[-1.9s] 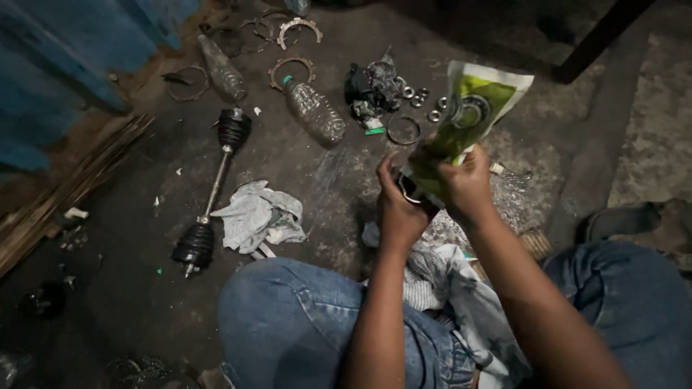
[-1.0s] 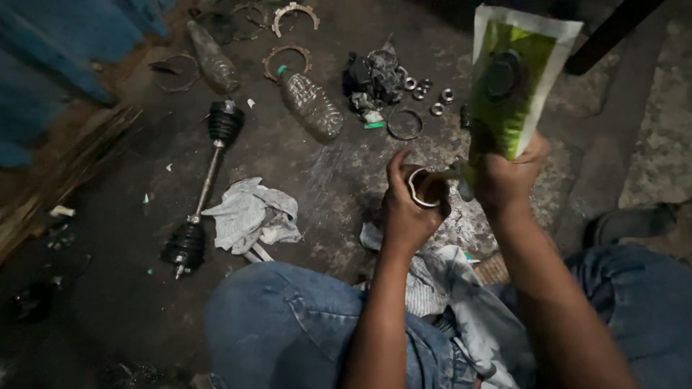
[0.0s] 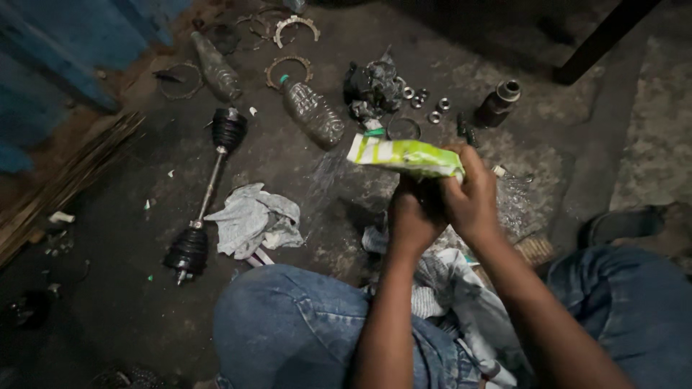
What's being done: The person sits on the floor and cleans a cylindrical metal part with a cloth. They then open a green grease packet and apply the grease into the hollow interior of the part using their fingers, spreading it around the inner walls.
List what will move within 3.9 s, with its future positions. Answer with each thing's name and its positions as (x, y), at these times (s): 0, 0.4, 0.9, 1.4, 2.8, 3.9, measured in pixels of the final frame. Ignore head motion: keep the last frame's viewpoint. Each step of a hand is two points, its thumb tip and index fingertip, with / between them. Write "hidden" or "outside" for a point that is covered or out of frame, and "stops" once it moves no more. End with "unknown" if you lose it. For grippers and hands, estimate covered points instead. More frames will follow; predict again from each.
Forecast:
green grease packet: (416, 160) (465, 134) (486, 103) (494, 95) (509, 119) (498, 120)
left hand: (454, 197)/(438, 168) (457, 202)/(425, 152) (459, 204)/(426, 154) (456, 203)/(424, 154) (455, 206)/(426, 156) (459, 206)/(431, 155)
right hand: (445, 172)/(447, 153) (472, 161)/(471, 137) (486, 147)/(479, 137) (491, 130)/(489, 128) (487, 147)/(487, 123) (507, 126)/(485, 107)

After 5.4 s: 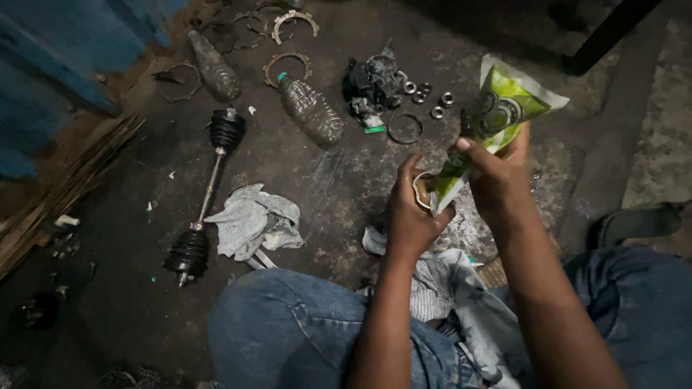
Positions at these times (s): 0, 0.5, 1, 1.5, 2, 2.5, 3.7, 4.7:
green grease packet: (489, 128) (499, 135) (510, 136) (492, 129) (487, 133) (485, 138) (497, 101) (489, 103)
hollow cylindrical metal part: (426, 191) (434, 196) (435, 193) (433, 197) (434, 194) (435, 197) (438, 195) (445, 199)
left hand: (450, 205)/(418, 153) (458, 210)/(427, 155) (463, 204)/(426, 154) (453, 205)/(417, 156) (452, 207)/(420, 155) (449, 208)/(421, 157) (452, 203)/(423, 154) (458, 209)/(442, 177)
right hand: (466, 146)/(495, 104) (480, 146)/(506, 118) (502, 126)/(507, 119) (481, 150)/(490, 132) (465, 158)/(484, 132) (472, 157)/(468, 151) (477, 138)/(475, 144) (482, 140)/(476, 142)

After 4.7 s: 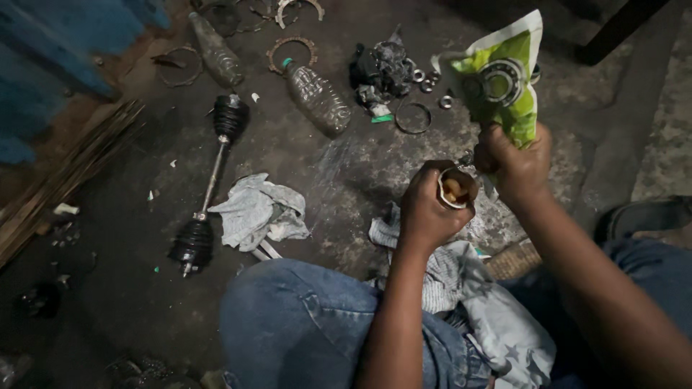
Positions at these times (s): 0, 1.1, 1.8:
green grease packet: (503, 92) (501, 87) (539, 82)
hollow cylindrical metal part: (455, 189) (452, 188) (442, 185)
right hand: (495, 129)/(488, 132) (493, 127)/(493, 128) (524, 113)/(522, 117)

